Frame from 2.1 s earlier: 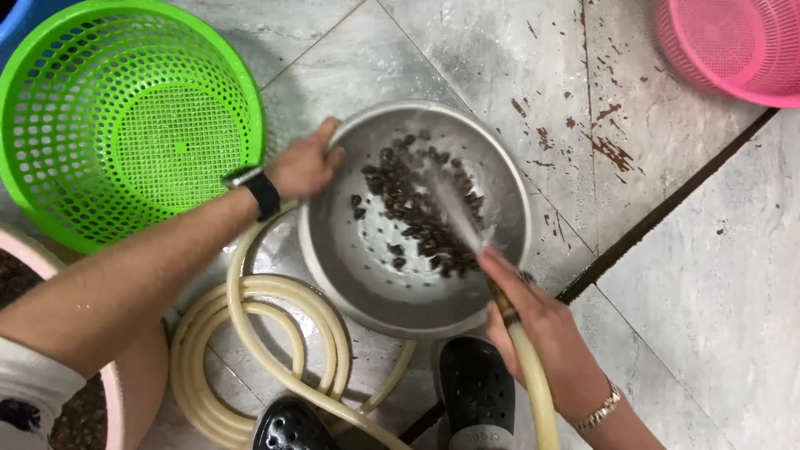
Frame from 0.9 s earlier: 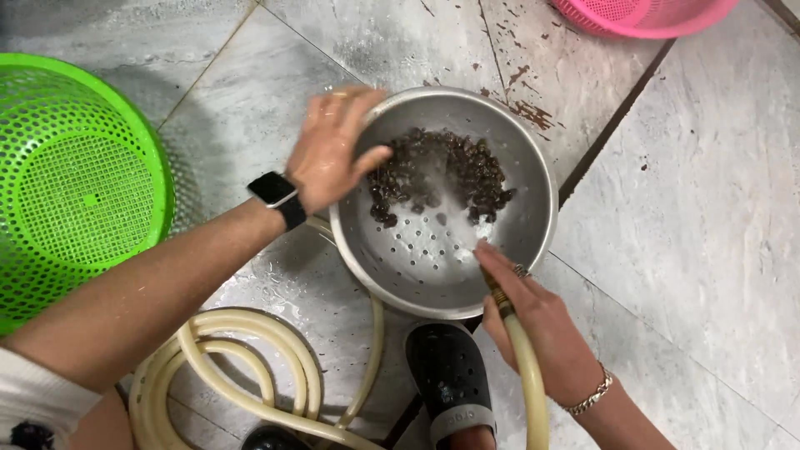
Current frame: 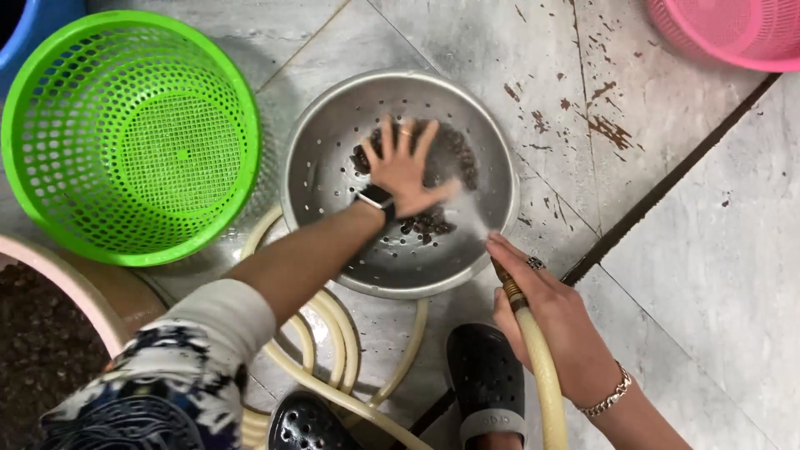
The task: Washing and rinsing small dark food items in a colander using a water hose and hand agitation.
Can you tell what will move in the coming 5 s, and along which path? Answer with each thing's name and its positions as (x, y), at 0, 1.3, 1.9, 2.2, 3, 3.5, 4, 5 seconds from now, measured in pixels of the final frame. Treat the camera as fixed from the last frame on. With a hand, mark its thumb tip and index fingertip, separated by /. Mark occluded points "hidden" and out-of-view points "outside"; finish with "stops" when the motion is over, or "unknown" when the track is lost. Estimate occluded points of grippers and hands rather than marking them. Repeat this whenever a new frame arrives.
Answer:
pale yellow water hose: (541, 356) (542, 341) (519, 365) (511, 361) (546, 354) (541, 349) (544, 346) (508, 381)
small pile of dark food pieces: (419, 175) (397, 153) (398, 152) (398, 152) (413, 151) (405, 160) (402, 172) (420, 158)
left hand: (465, 186)/(437, 120) (438, 219)/(430, 166) (329, 153)/(305, 90) (309, 154)/(302, 121) (440, 206)/(466, 180) (463, 215)/(465, 176) (467, 206)/(459, 142) (425, 208)/(434, 169)
right hand: (496, 298)/(486, 245) (502, 290)/(491, 232) (458, 294)/(437, 252) (448, 290)/(427, 243) (494, 290)/(480, 238) (492, 292)/(486, 234) (500, 292)/(490, 237) (452, 328)/(439, 274)

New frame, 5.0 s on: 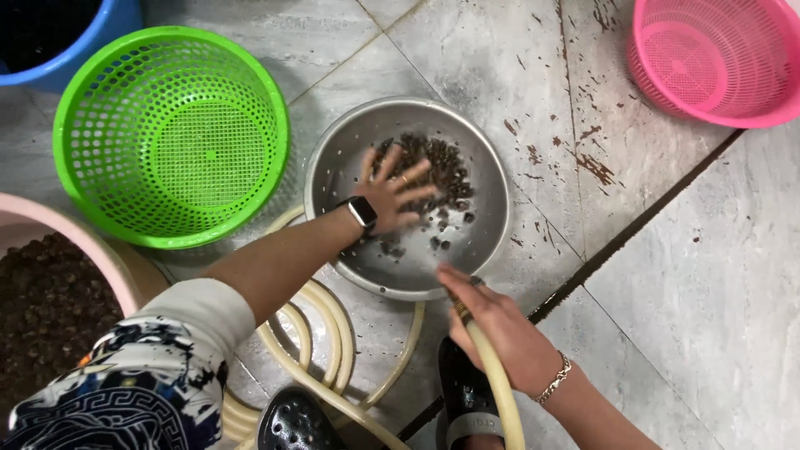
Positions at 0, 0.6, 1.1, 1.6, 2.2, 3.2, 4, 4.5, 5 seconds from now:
round metal colander: (408, 198) (406, 197) (418, 177) (402, 195) stops
pale yellow water hose: (495, 375) (499, 369) (523, 348) (539, 346) (557, 350) (547, 352) (538, 364) (528, 373) (546, 361)
small pile of dark food pieces: (425, 175) (417, 167) (406, 158) (410, 177) (423, 195) (414, 192) (413, 196) (433, 184) (424, 188)
left hand: (426, 220)/(437, 187) (341, 164)/(370, 125) (343, 197)/(347, 187) (332, 165)/(365, 121) (418, 198)/(444, 192) (429, 220)/(451, 203) (369, 267)/(406, 172) (416, 213)/(440, 147) (457, 187)/(439, 176)
right hand: (446, 324)/(437, 273) (444, 306)/(429, 254) (470, 293)/(461, 249) (484, 287)/(477, 244) (510, 273)/(501, 231) (496, 278)/(491, 235) (489, 313)/(488, 251) (487, 327)/(475, 251) (502, 284)/(501, 233)

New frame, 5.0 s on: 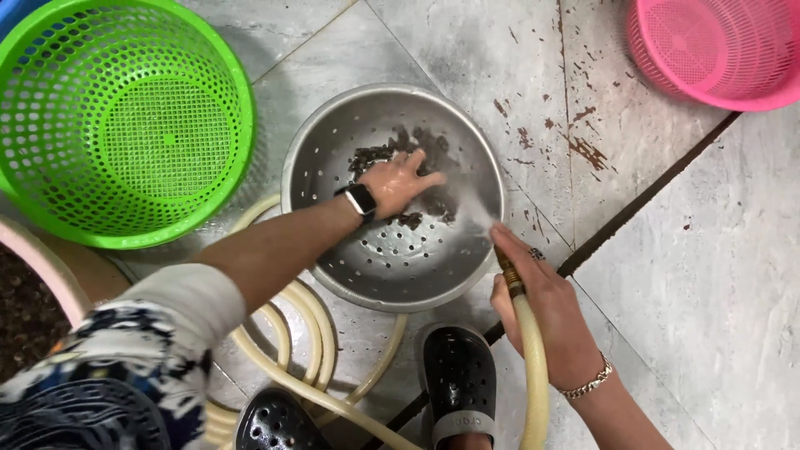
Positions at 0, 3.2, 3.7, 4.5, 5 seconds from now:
round metal colander: (394, 198) (394, 198) (394, 198) outside outside
pale yellow water hose: (534, 350) (340, 288) stops
small pile of dark food pieces: (410, 175) (458, 110) (458, 110) (115, 171) (52, 324)
left hand: (446, 175)/(426, 162) (126, 306)/(82, 278) (49, 293)/outside outside outside

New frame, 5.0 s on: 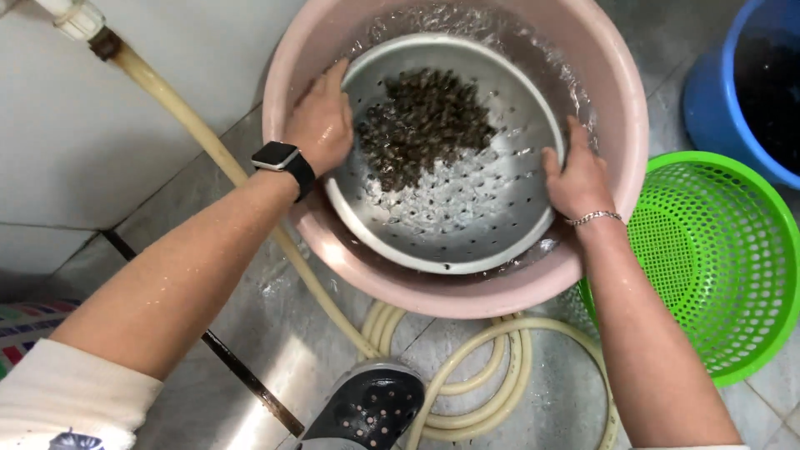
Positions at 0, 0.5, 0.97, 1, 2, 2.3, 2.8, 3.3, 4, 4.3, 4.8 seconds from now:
round metal colander: (444, 154) (460, 149) (449, 156) (451, 155) (464, 169) (455, 165) (449, 164) stops
small pile of dark food pieces: (425, 125) (444, 136) (444, 141) (441, 141) (447, 155) (458, 157) (449, 154) (455, 159) (450, 159) (451, 159) (449, 164)
left hand: (346, 97)/(344, 61) (368, 113)/(351, 58) (361, 109)/(342, 53) (364, 113)/(344, 57) (347, 135)/(354, 97) (422, 143)/(427, 151) (387, 169)/(406, 169) (406, 163)/(410, 151) (406, 147)/(403, 141) (408, 176)/(404, 162) (386, 114)/(399, 121)
right hand: (550, 149)/(570, 116) (564, 132)/(575, 117) (545, 141)/(559, 141) (550, 140)/(563, 135) (555, 139)/(569, 130) (553, 137)/(566, 128) (551, 134)/(563, 130) (550, 135)/(563, 126) (549, 136)/(562, 129) (549, 137)/(561, 122) (547, 138)/(559, 123)

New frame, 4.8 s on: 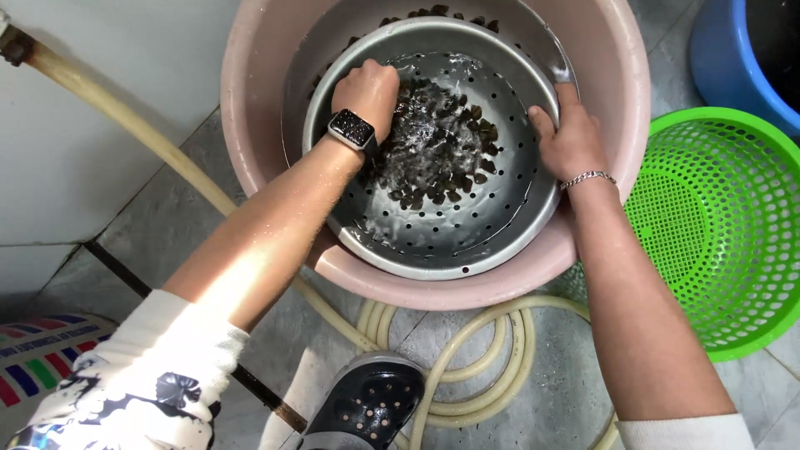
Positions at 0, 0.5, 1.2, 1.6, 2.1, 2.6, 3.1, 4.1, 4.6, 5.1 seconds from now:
left hand: (362, 95)/(377, 103) (382, 119)/(378, 112) (441, 148)/(473, 112) (353, 82)/(349, 47) (328, 107)/(308, 96) (328, 103)/(309, 88) (362, 107)/(364, 57) (402, 141)/(400, 131) (406, 143)/(397, 139) (407, 148)/(403, 142)
right hand: (536, 108)/(548, 90) (536, 107)/(549, 94) (538, 107)/(551, 100) (547, 107)/(561, 103) (542, 109)/(561, 105) (544, 113)/(562, 99) (542, 113)/(553, 108) stops

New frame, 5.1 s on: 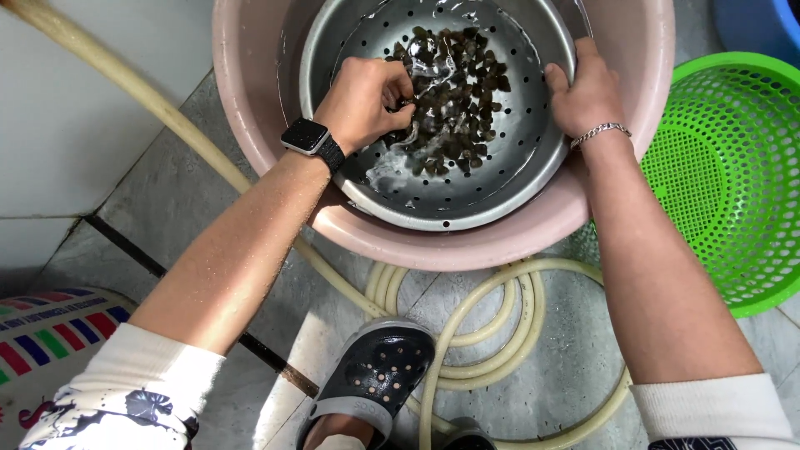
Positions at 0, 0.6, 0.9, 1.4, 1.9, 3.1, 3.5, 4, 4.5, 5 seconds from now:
small pile of dark food pieces: (448, 98) (449, 95) (437, 91) (437, 89) (434, 87) (442, 102) (445, 107) (443, 97) (442, 106) (443, 107)
left hand: (413, 108)/(408, 101) (428, 137)/(433, 109) (440, 147)/(448, 149) (437, 153)/(446, 140) (462, 175)/(469, 171) (444, 143)/(434, 90) (447, 108)/(474, 77) (341, 36)/(321, 2) (342, 44)/(327, 39) (337, 43)/(325, 37)
right hand: (554, 66)/(567, 60) (551, 68)/(566, 63) (550, 68)/(565, 62) (550, 67)/(566, 61) (551, 68)/(567, 60) (546, 71)/(561, 64) (536, 75)/(552, 69) (556, 64)/(576, 48) (568, 59)/(580, 57) (566, 61)/(578, 61)

